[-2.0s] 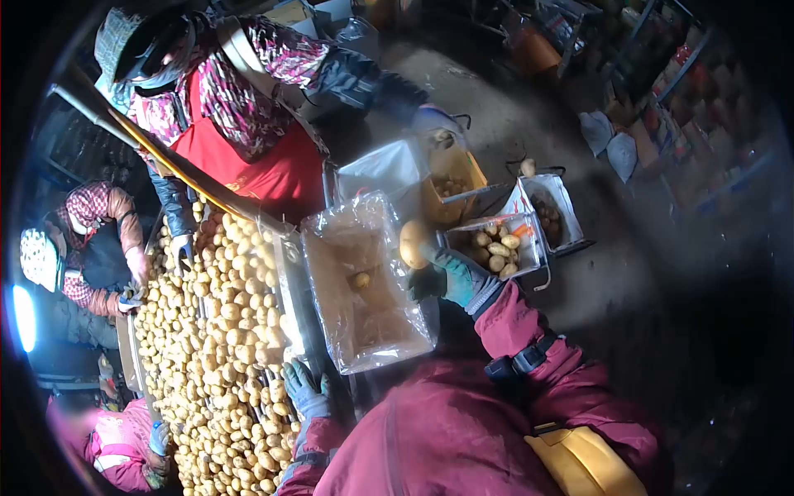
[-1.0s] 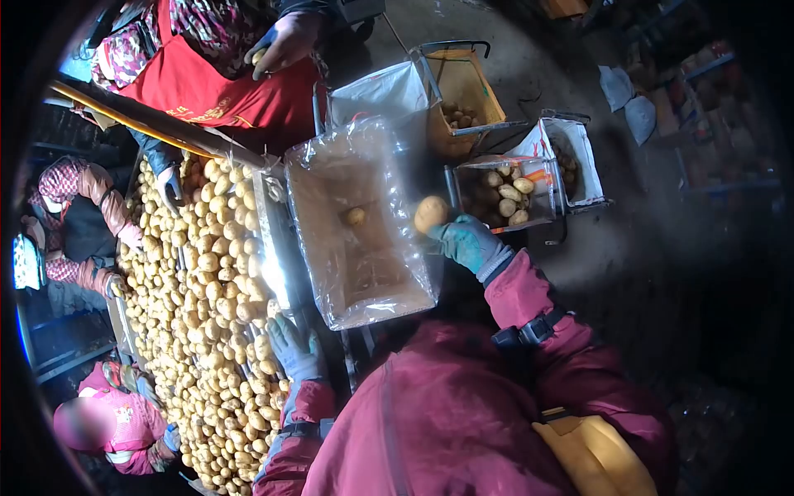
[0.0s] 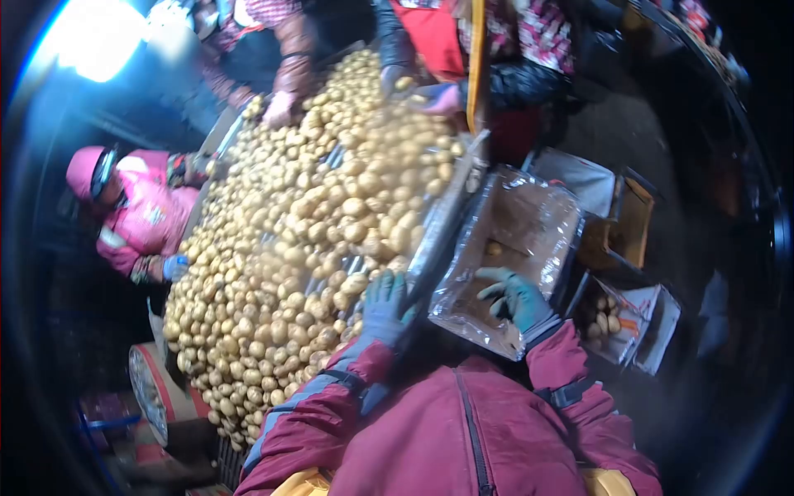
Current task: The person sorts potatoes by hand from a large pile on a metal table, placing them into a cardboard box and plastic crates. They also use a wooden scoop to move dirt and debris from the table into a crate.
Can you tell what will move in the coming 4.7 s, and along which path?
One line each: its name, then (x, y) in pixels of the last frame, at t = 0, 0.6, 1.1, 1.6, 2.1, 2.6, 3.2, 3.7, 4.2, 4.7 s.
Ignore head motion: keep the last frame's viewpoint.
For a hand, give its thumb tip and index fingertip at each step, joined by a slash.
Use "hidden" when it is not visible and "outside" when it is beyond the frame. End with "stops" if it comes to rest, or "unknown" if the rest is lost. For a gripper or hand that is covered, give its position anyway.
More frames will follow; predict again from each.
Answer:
left hand: (414, 309)/(398, 274) (297, 320)/(268, 307) (314, 273)/(289, 259) (257, 346)/(236, 353) (245, 329)/(235, 341) (232, 295)/(234, 307) (234, 241)/(220, 249) (274, 244)/(254, 232) (324, 295)/(297, 272) (285, 320)/(256, 310)
right hand: (503, 275)/(481, 274) (407, 243)/(395, 254) (428, 235)/(418, 247) (421, 227)/(415, 251) (421, 230)/(417, 254) (422, 229)/(418, 254) (415, 230)/(414, 257) (412, 233)/(412, 256) (411, 232)/(410, 255) (382, 255)/(380, 274)

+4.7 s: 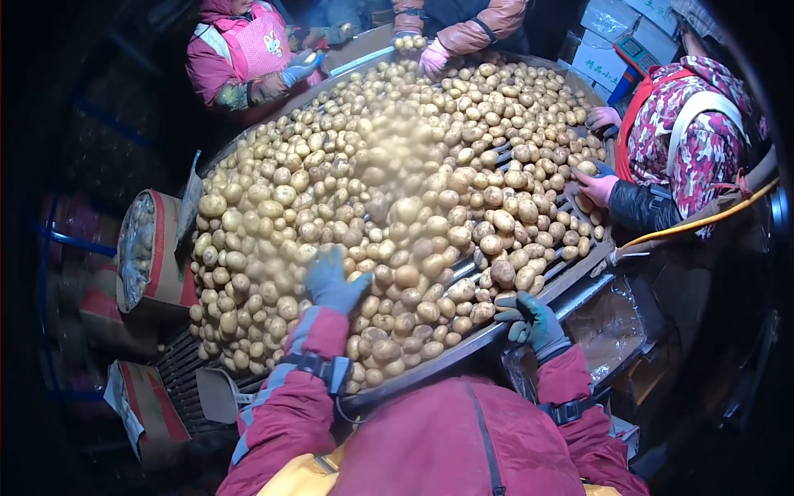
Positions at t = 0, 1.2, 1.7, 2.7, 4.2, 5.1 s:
round brownish potato: hidden (501, 269) (497, 269) (563, 385) (457, 341) (459, 339)
left hand: (364, 278)/(337, 248) (459, 245)/(450, 204) (405, 280)/(401, 257) (532, 224)/(534, 191) (296, 307)/(263, 289) (388, 287)/(371, 256)
right hand: (524, 293)/(504, 304) (475, 292)/(458, 304) (492, 282)/(499, 253) (555, 375)/(552, 368) (458, 326)/(444, 324) (457, 329)/(445, 326)

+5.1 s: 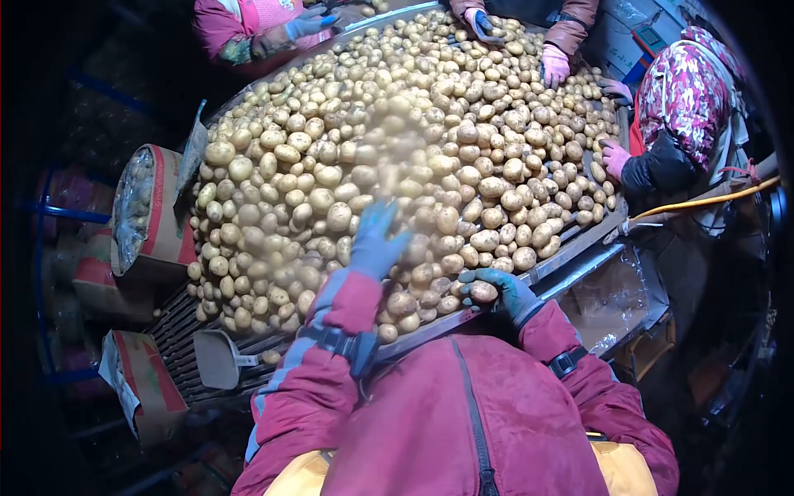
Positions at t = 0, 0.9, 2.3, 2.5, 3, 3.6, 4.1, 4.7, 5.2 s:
round brownish potato: (481, 291) hidden (617, 375) (609, 361) (632, 422) hidden hidden hidden hidden
left hand: (410, 235)/(392, 202) (466, 225)/(448, 197) (499, 300)/(504, 269) (500, 300)/(505, 270) (497, 298)/(502, 267) (498, 300)/(502, 268) (431, 273)/(422, 242) (341, 190)/(317, 180) (359, 225)/(356, 214)
right hand: (479, 282)/(466, 279) (513, 264)/(491, 261) (633, 357)/(608, 348) (620, 345)/(600, 337) (643, 414)/(634, 409) (660, 384)/(654, 378) (497, 259)/(477, 275) (442, 263)/(433, 280) (403, 248)/(389, 264)

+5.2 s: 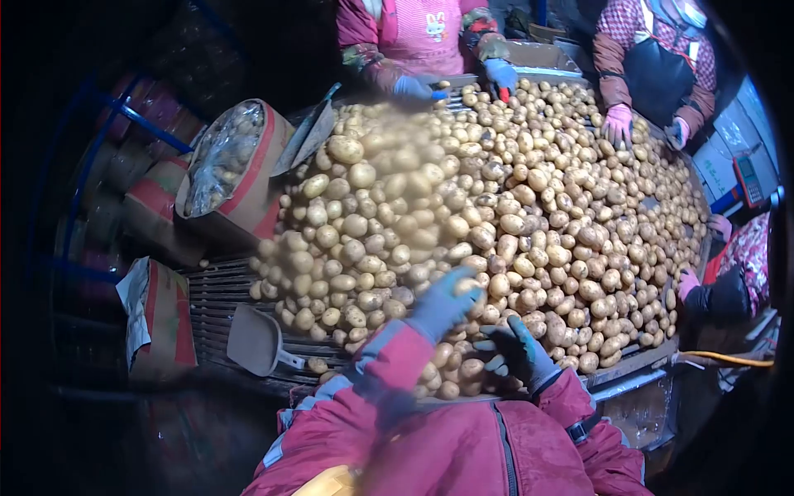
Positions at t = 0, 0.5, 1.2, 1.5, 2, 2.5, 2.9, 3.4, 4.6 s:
round yellow potato: (466, 289) (517, 345) (536, 369) (529, 374) (520, 381) (535, 370) (535, 368) (549, 372) hidden
round yellow potato: hidden hidden hidden (465, 248) (508, 351) (529, 340) (529, 337) (547, 340) hidden
long yellow potato: hidden hidden hidden hidden hidden (374, 178) (393, 172) (474, 265) (574, 375)
left hand: (481, 295)/(476, 279) (361, 180)/(349, 170) (442, 207)/(431, 186) (480, 259)/(471, 223) (488, 322)/(489, 303) (379, 191)/(366, 175) (402, 180)/(390, 158) (467, 250)/(486, 240) (583, 357)/(585, 358)
right hand: (508, 328)/(485, 335) (529, 322)/(502, 329) (538, 335)/(516, 342) (531, 340)/(507, 341) (524, 344)/(501, 352) (539, 339)/(524, 340) (539, 336)/(522, 335) (561, 338)/(537, 342) (630, 469)/(627, 460)

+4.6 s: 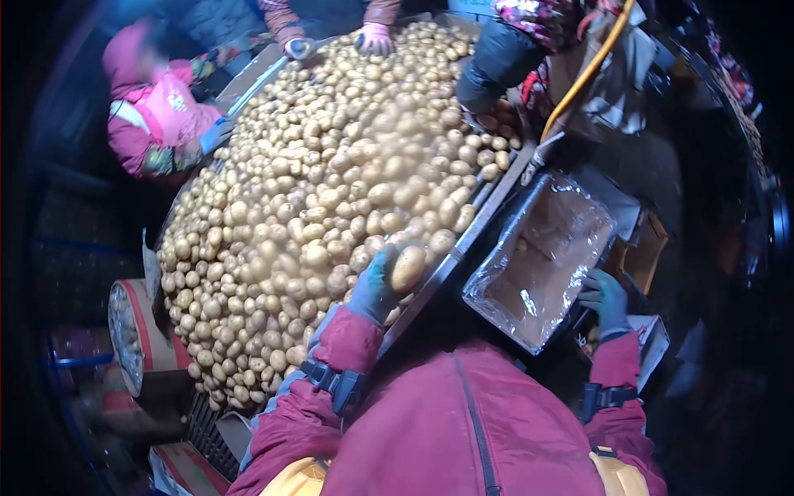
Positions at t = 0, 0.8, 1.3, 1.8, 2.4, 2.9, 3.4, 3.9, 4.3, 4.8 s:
long yellow potato: (407, 268) (347, 304) (343, 298) (331, 301) (467, 273) (568, 297) (631, 341) hidden hidden hidden
round tan potato: hidden hidden hidden (262, 285) (340, 275) (349, 256) (342, 261) (365, 279) (388, 298) (383, 309)
left hand: (391, 250)/(408, 246) (288, 312)/(297, 297) (211, 305)/(200, 301) (266, 283)/(252, 272) (349, 273)/(332, 255) (363, 258)/(347, 244) (358, 260)/(341, 248) (363, 263)/(345, 253) (394, 301)/(380, 274) (307, 257)/(303, 247)
right hand: (600, 280)/(590, 274) (332, 278)/(328, 299) (329, 269)/(323, 297) (323, 288)/(319, 294) (473, 274)/(459, 244) (556, 312)/(573, 278) (621, 345)/(644, 335) (605, 293)/(599, 283) (401, 278)/(386, 289) (366, 297)/(356, 301)

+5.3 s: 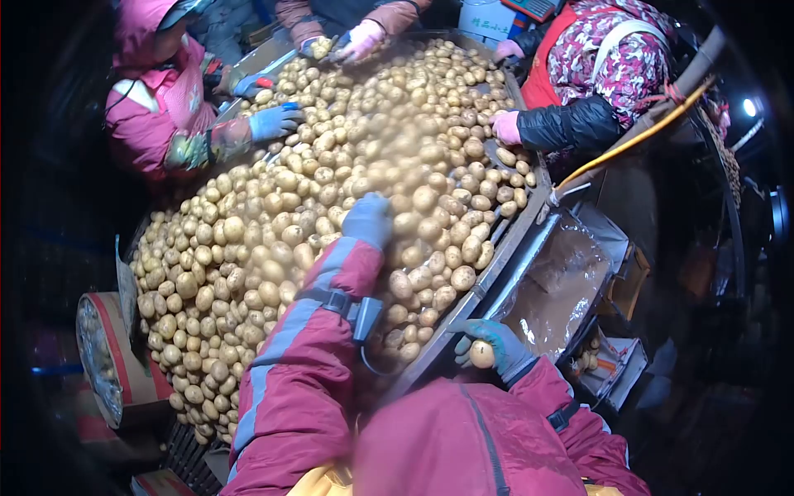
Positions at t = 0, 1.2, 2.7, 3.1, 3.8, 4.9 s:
round tan potato: (481, 353) (548, 370) (446, 357) (387, 327) (408, 301) (412, 331)
left hand: (386, 213)/(387, 208) (513, 342)/(524, 329) (319, 346)/(276, 321) (344, 324)/(289, 297) (378, 241)/(351, 212) (332, 296)/(307, 274)
right hand: (471, 327)/(453, 328) (541, 346)/(529, 357) (436, 344)/(412, 337) (366, 320)/(355, 319) (392, 288)/(380, 282) (394, 305)/(381, 318)

